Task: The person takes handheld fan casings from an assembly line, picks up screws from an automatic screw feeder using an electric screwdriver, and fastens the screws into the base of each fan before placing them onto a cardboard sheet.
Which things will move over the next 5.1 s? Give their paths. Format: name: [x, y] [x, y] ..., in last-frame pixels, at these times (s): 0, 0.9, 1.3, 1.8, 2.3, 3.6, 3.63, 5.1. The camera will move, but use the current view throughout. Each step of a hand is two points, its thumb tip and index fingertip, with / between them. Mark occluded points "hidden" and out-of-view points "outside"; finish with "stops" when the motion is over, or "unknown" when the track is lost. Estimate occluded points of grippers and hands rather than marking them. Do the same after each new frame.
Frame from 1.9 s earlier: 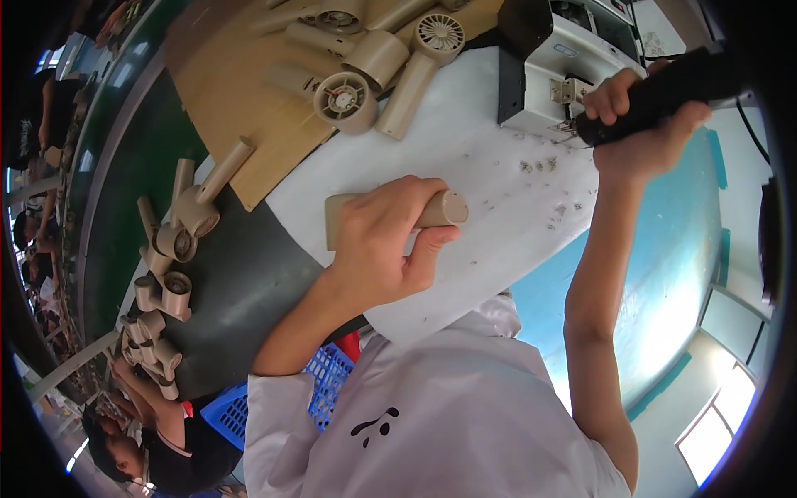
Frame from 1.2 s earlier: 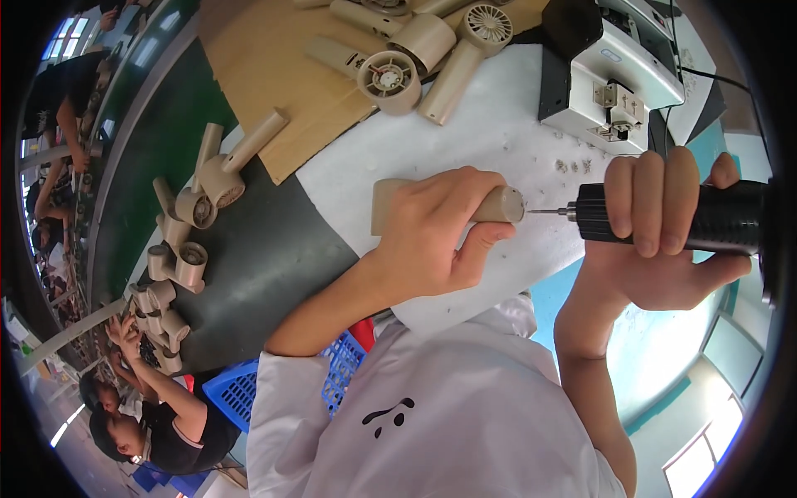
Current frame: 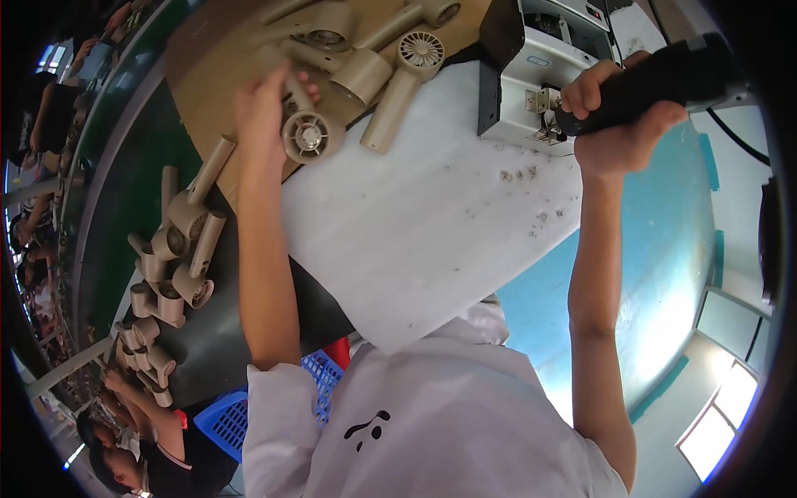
black electric screwdriver: [645, 87] [622, 91] [604, 206] [600, 211] [647, 162] [591, 207] [591, 206] [653, 122]
beige handheld fan: [303, 115] [384, 218] [384, 229] [381, 235] [380, 231] [373, 232] [373, 232] [242, 187]
beige handheld fan: [406, 82] [406, 82] [406, 82] [406, 82] [406, 82] [406, 82] [406, 82] [390, 191]
left hand: [283, 61]/[293, 79] [437, 221]/[425, 198] [459, 240]/[437, 213] [454, 238]/[439, 216] [441, 233]/[433, 212] [444, 230]/[430, 212] [444, 230]/[430, 212] [435, 200]/[423, 177]
right hand: [689, 124]/[614, 54] [683, 116]/[609, 63] [702, 272]/[671, 164] [699, 265]/[658, 162] [724, 225]/[684, 122] [685, 247]/[642, 160] [685, 246]/[641, 160] [707, 169]/[640, 87]

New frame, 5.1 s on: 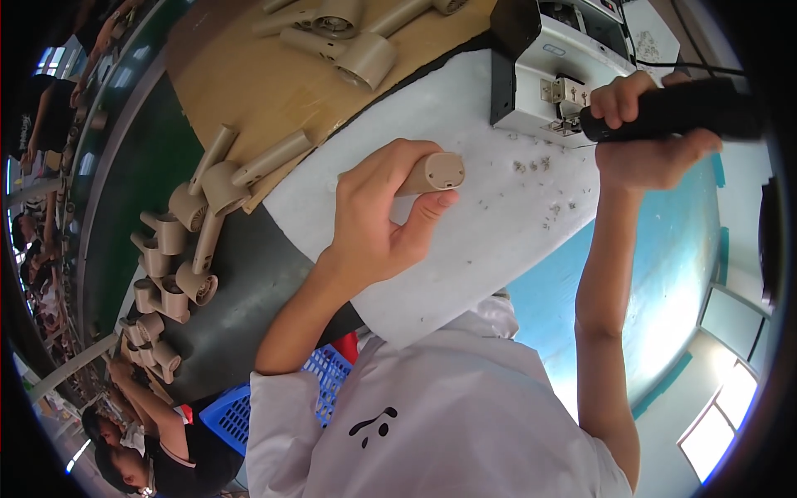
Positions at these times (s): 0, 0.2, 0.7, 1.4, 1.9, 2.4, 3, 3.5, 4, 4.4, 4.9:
black electric screwdriver: [670, 112] [661, 88] [667, 98] [651, 190] [622, 192] [670, 102] [644, 117] [627, 179] [627, 188] [644, 167] [685, 230]
beige handheld fan: [249, 173] [249, 173] [249, 173] [249, 173] [249, 173] [249, 173] [249, 173] [249, 173] [249, 173] [249, 173] [197, 157]
beige handheld fan: [405, 178] [407, 180] [403, 186] [412, 209] [411, 210] [406, 207] [406, 209] [404, 209] [410, 212] [405, 205] [192, 200]
beige handheld fan: [199, 184] [199, 184] [199, 184] [199, 184] [199, 184] [199, 184] [199, 184] [199, 184] [199, 184] [199, 184] [145, 187]
left hand: [453, 187]/[440, 163] [457, 190]/[441, 159] [459, 195]/[442, 170] [483, 216]/[466, 188] [490, 220]/[467, 190] [480, 214]/[456, 188] [473, 211]/[455, 186] [477, 211]/[457, 188] [484, 210]/[465, 192] [485, 211]/[458, 189] [251, 140]/[216, 120]
right hand: [723, 162]/[657, 76] [713, 136]/[635, 55] [727, 150]/[655, 60] [737, 231]/[701, 149] [717, 253]/[686, 151] [733, 166]/[668, 68] [709, 145]/[641, 79] [720, 231]/[674, 134] [720, 246]/[686, 149] [701, 230]/[678, 85] [658, 227]/[692, 165]

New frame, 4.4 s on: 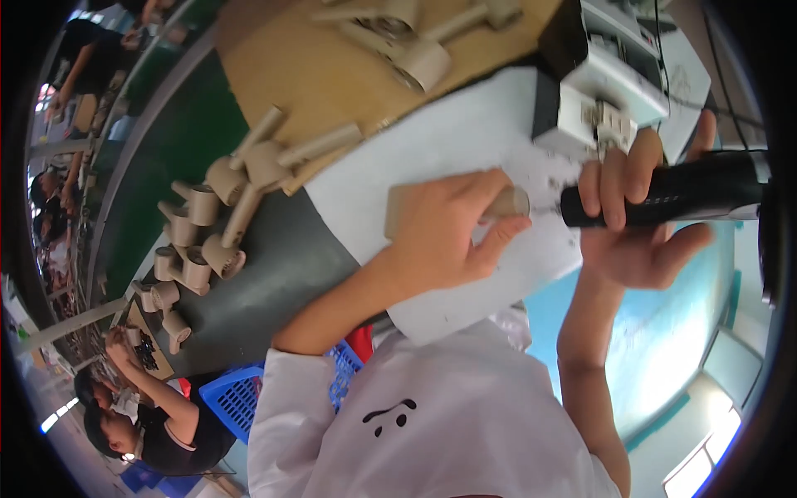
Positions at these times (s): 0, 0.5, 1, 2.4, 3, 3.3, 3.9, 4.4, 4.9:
black electric screwdriver: [664, 194] [696, 259] [684, 231] [683, 235] [693, 246] [679, 228] [651, 247] [624, 250] [592, 311]
beige handheld fan: [293, 154] [243, 137] [185, 149] [132, 215] stops
beige handheld fan: [452, 207] [238, 175] [198, 193] stops
beige handheld fan: [239, 159] [189, 156] [128, 165] stops
beige handheld fan: hidden outside outside outside outside [337, 23] stops
beige handheld fan: hidden outside outside outside outside outside [306, 17] stops
left hand: [520, 222]/[498, 199] [298, 128]/[266, 104] [268, 89]/[250, 64] [268, 61]/[245, 38] outside [356, 2]/[340, 20] [605, 281]/[627, 204] [600, 288]/[596, 230] [589, 280]/[595, 287]
right hand: [708, 253]/[699, 125] [672, 253]/[708, 200] [675, 229]/[698, 180] [662, 252]/[685, 183] [671, 258]/[681, 214] [660, 244]/[681, 200] [589, 257]/[649, 233] [591, 286]/[614, 225] [553, 359]/[558, 279]

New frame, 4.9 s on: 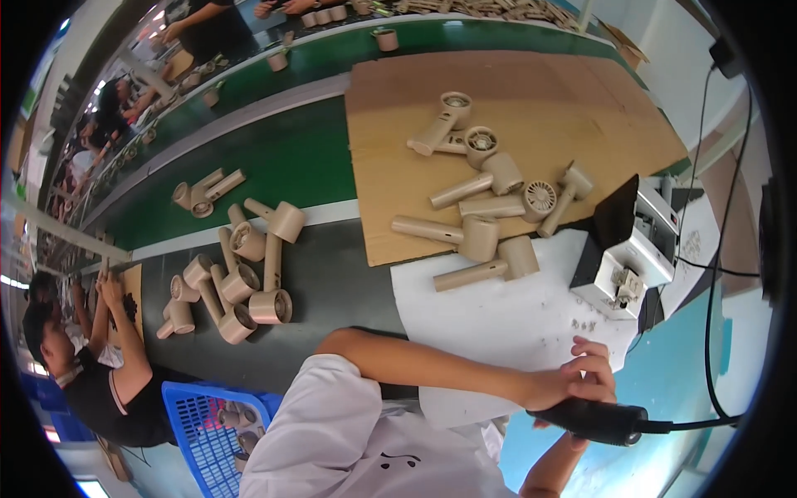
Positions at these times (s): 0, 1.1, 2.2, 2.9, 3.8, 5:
black electric screwdriver: [590, 418] [640, 394] [693, 282] [649, 349] [700, 316] [636, 343]
beige handheld fan: [497, 266] [480, 272] [512, 292] [504, 318] [496, 313] [497, 316]
left hand: [590, 399]/[591, 406] [454, 293]/[444, 272] [540, 308]/[530, 289] [538, 346]/[534, 326] [534, 336]/[522, 320] [540, 342]/[530, 324]
right hand: [559, 446]/[576, 388] [643, 430]/[629, 372] [710, 314]/[665, 269] [707, 372]/[675, 350] [717, 369]/[688, 297] [686, 372]/[649, 347]

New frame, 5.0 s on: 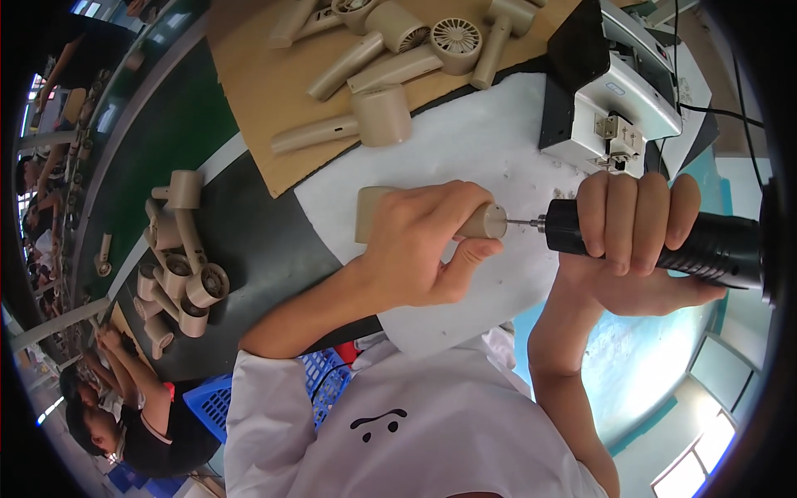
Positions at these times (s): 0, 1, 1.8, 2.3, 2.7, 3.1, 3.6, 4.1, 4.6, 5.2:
black electric screwdriver: [654, 239] [699, 154] [678, 269] [665, 247] [709, 181] [698, 173] [693, 164] [692, 166] [697, 172] [687, 168]
beige handheld fan: [427, 218] hidden [223, 224] stops
beige handheld fan: [356, 123] [356, 116] [443, 199] [448, 206] [435, 205] stops
left hand: [504, 241]/[483, 216] [285, 145]/[271, 118] [503, 234]/[502, 195] [502, 235]/[505, 201] [499, 239]/[497, 201] stops
right hand: [730, 297]/[677, 250] [744, 222]/[681, 128] [739, 339]/[711, 290] [735, 317]/[692, 250] [742, 262]/[697, 155] [737, 255]/[679, 142] [743, 247]/[681, 138] [746, 243]/[688, 138] [748, 250]/[698, 148] [748, 245]/[687, 148]

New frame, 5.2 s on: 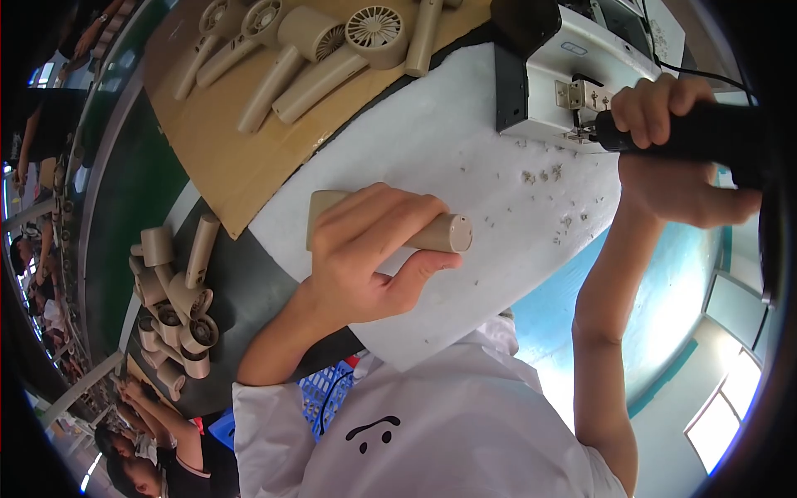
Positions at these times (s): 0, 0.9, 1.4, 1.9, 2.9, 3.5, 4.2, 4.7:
black electric screwdriver: [680, 134] [679, 125] [643, 258] [641, 258] [691, 109] [660, 257] [630, 252] [671, 270]
beige handheld fan: [387, 227] [388, 223] [387, 236] [388, 234] [387, 228] [389, 234] [376, 232] [317, 243]
left hand: [457, 254]/[442, 214] [457, 242]/[441, 206] [455, 254]/[440, 218] [457, 255]/[443, 218] [448, 244]/[430, 208] [458, 254]/[439, 214] [457, 250]/[437, 214] [389, 246]/[367, 232]
right hand: [759, 225]/[678, 109] [753, 188]/[670, 112] [744, 333]/[696, 270] [727, 357]/[686, 284] [751, 163]/[652, 70] [747, 331]/[705, 268] [729, 339]/[676, 267] [724, 335]/[676, 252]

